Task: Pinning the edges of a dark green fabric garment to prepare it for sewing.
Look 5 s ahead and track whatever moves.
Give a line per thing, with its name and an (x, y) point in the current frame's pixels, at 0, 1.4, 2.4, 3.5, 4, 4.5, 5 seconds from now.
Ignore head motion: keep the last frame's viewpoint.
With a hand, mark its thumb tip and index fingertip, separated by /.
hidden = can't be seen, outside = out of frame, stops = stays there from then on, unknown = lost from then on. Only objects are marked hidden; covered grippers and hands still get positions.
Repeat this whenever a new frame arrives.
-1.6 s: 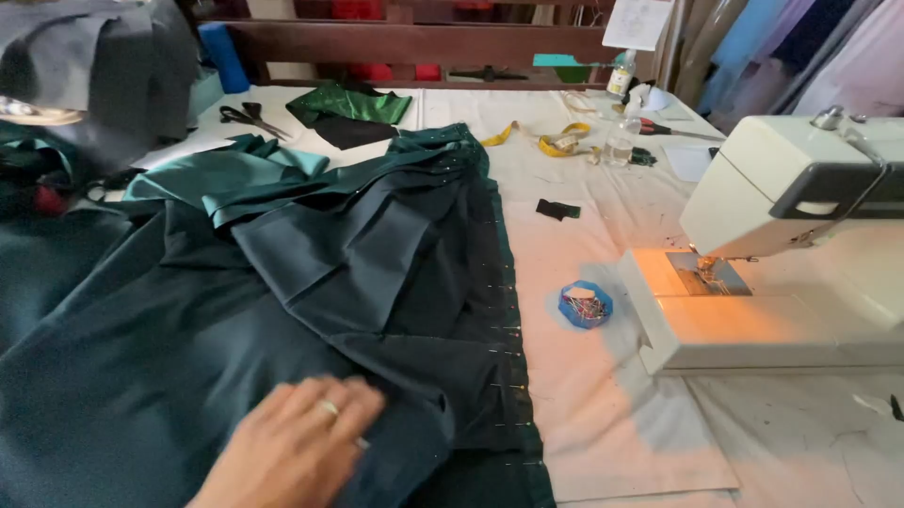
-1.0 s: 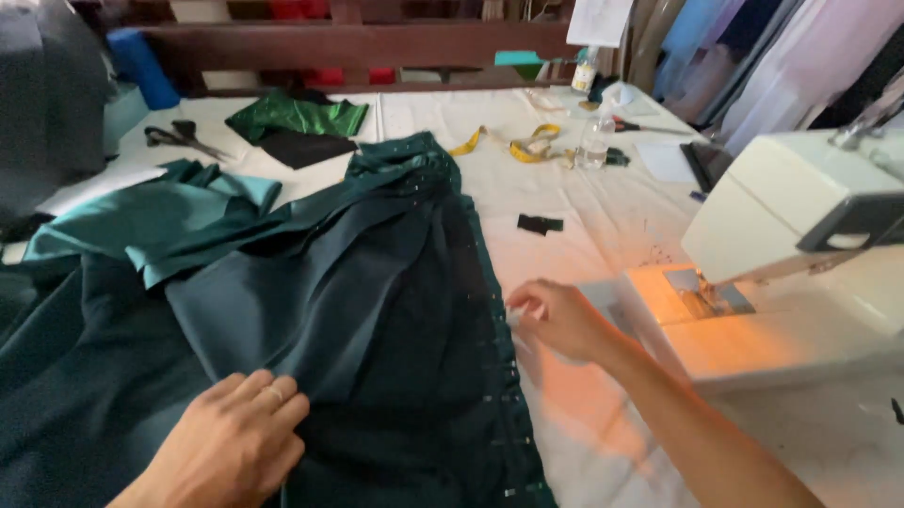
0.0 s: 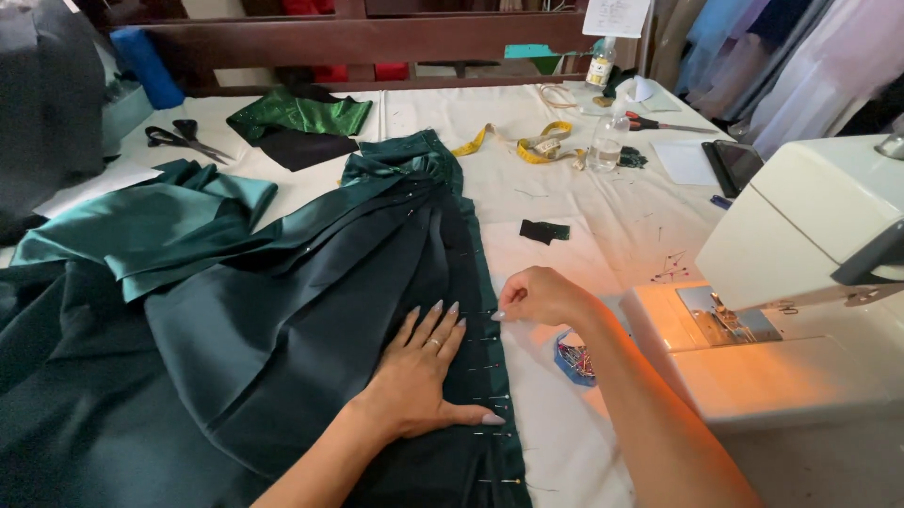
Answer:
left hand: (494, 417)/(467, 322) (495, 421)/(467, 324) (495, 420)/(467, 325) (495, 424)/(463, 328) (488, 447)/(463, 331) (486, 455)/(465, 333) outside/(494, 462)
right hand: (499, 314)/(503, 314) (520, 306)/(528, 314) (542, 326)/(538, 334) (536, 357)/(541, 345) (518, 395)/(520, 383) (528, 422)/(524, 408) (508, 441)/(512, 439)

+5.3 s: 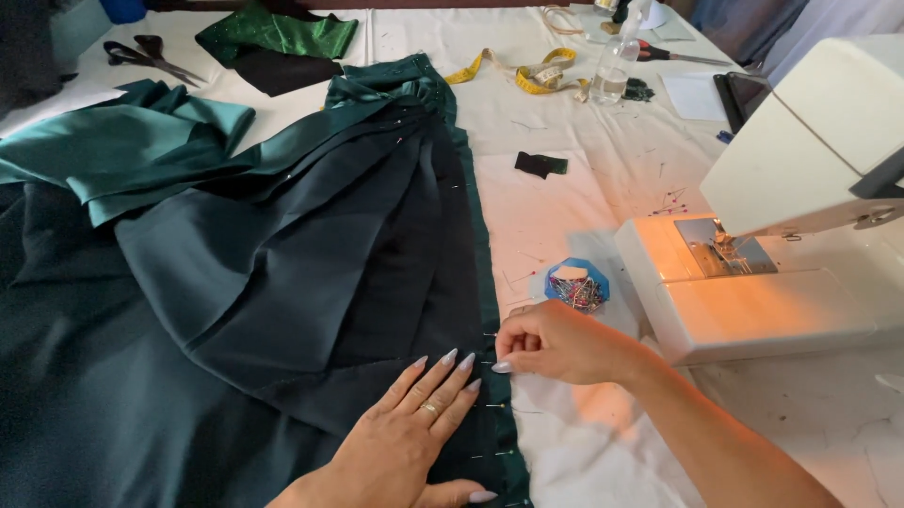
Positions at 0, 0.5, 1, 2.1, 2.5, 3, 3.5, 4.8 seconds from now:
green-headed sewing pin: (493, 454) (493, 454) (493, 454) (554, 416) stops
left hand: (488, 492)/(479, 387) (485, 493)/(481, 389) (489, 493)/(489, 392) (488, 498)/(488, 391) (484, 492)/(492, 400) (470, 437)/(486, 403) (481, 449)/(489, 421) (471, 444)/(495, 411)
right hand: (499, 365)/(509, 371) (512, 402)/(512, 394) (513, 407)/(518, 415) (578, 410)/(576, 401) (531, 349)/(532, 349) (545, 374)/(538, 371) (555, 387)/(553, 391) (530, 354)/(520, 347)

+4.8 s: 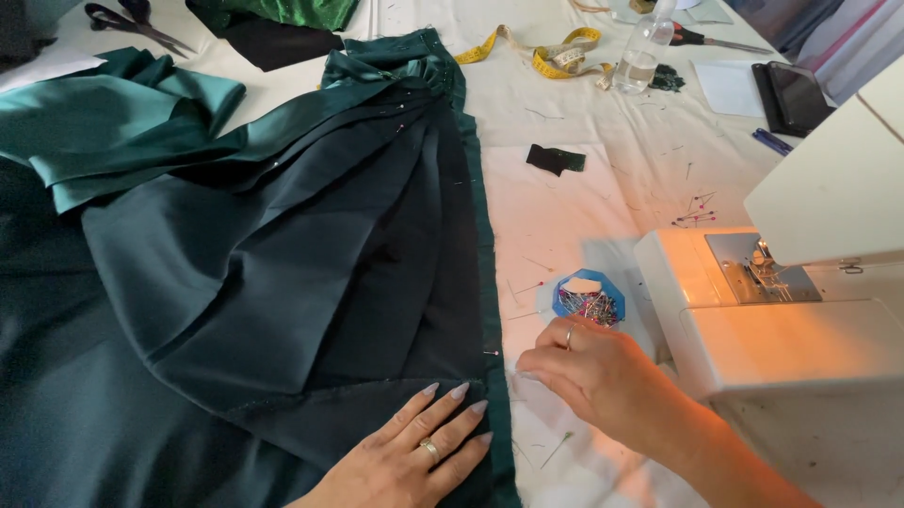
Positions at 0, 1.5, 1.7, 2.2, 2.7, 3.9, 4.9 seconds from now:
straight sewing pin: (521, 373) (490, 382) (490, 383) (493, 377) (491, 383) stops
left hand: (462, 479)/(491, 443) (461, 472)/(482, 421) (461, 467)/(480, 423) (459, 472)/(483, 431) stops
right hand: (534, 379)/(523, 372) (525, 389)/(502, 380) (530, 389)/(504, 378) (527, 376)/(509, 376) (527, 386)/(503, 377) (520, 411)/(495, 385) (505, 401)/(495, 393)

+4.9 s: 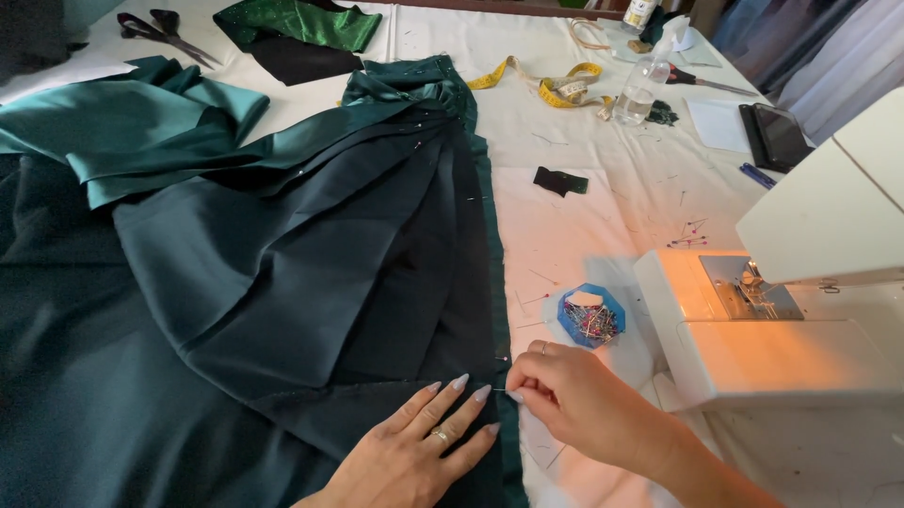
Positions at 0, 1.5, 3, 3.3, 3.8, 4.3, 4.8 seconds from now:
straight sewing pin: (503, 391) (501, 382) (535, 381) (539, 379) (500, 392) stops
left hand: (468, 466)/(497, 432) (472, 494)/(499, 435) (471, 493)/(498, 436) (463, 493)/(501, 443) (467, 487)/(499, 443) (469, 492)/(500, 441) (471, 494)/(502, 444)
right hand: (515, 404)/(505, 396) (513, 387)/(495, 363) (547, 394)/(552, 392) (590, 401)/(551, 384) (531, 393)/(510, 388) (525, 401)/(506, 387) (537, 416)/(506, 395)

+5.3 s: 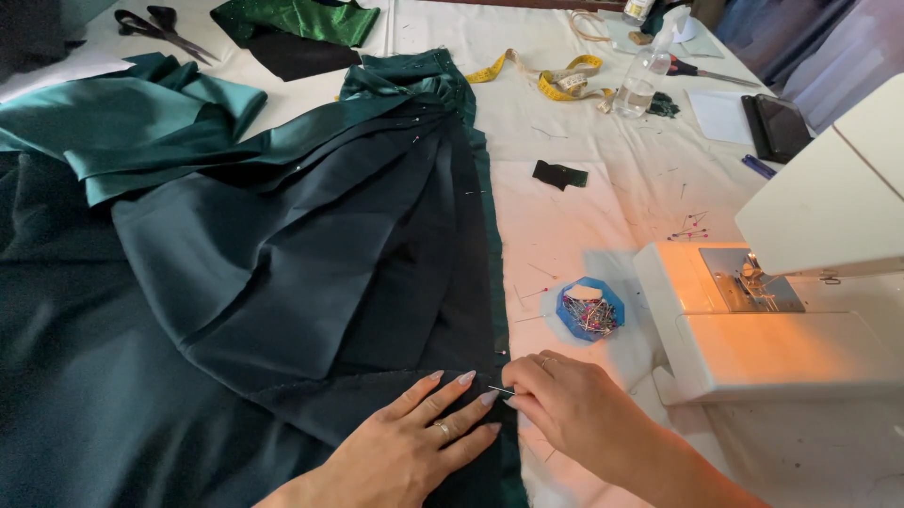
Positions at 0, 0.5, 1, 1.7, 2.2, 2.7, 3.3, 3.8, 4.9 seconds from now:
straight sewing pin: (501, 391) (500, 382) (504, 375) (499, 381) (497, 384) (504, 382) (502, 383) (526, 359) hidden
left hand: (471, 495)/(501, 437) (468, 489)/(491, 407) (472, 496)/(496, 408) (478, 507)/(497, 411) outside/(497, 410) outside/(495, 406) outside/(489, 411) (465, 496)/(467, 397) (472, 471)/(432, 393)
right hand: (517, 406)/(511, 392) (522, 400)/(507, 382) (536, 392)/(520, 384) (537, 407)/(505, 380) (534, 420)/(501, 385) (513, 385)/(518, 384) (508, 389)/(508, 383) (534, 366)/(531, 365) (535, 367)/(526, 348)

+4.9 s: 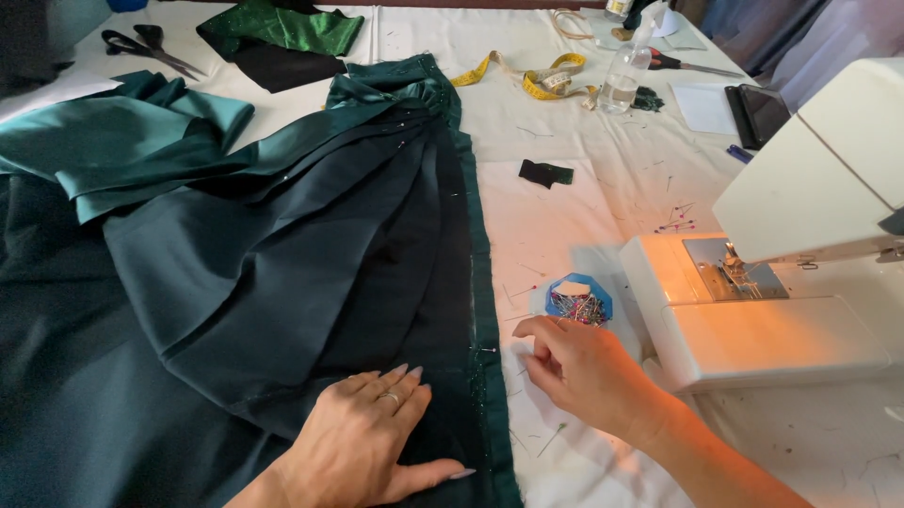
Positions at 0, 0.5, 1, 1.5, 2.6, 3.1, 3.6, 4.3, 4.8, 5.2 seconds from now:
straight sewing pin: hidden hidden hidden hidden hidden (509, 349) (495, 373) (488, 381) stops
left hand: (466, 469)/(424, 394) (465, 468)/(424, 393) (464, 468)/(427, 390) (464, 468)/(427, 390) (463, 470)/(438, 398) (481, 502)/(479, 405) (491, 503)/(485, 400) (499, 503)/(487, 398) (504, 506)/(491, 400) (495, 491)/(471, 391)
right hand: (527, 363)/(517, 345) (525, 362)/(516, 339) (523, 362)/(515, 340) (525, 362)/(514, 341) (524, 361)/(513, 334) (518, 360)/(520, 352) (524, 366)/(513, 369) (515, 384)/(498, 380) (520, 400)/(496, 380) (494, 389)/(508, 381)

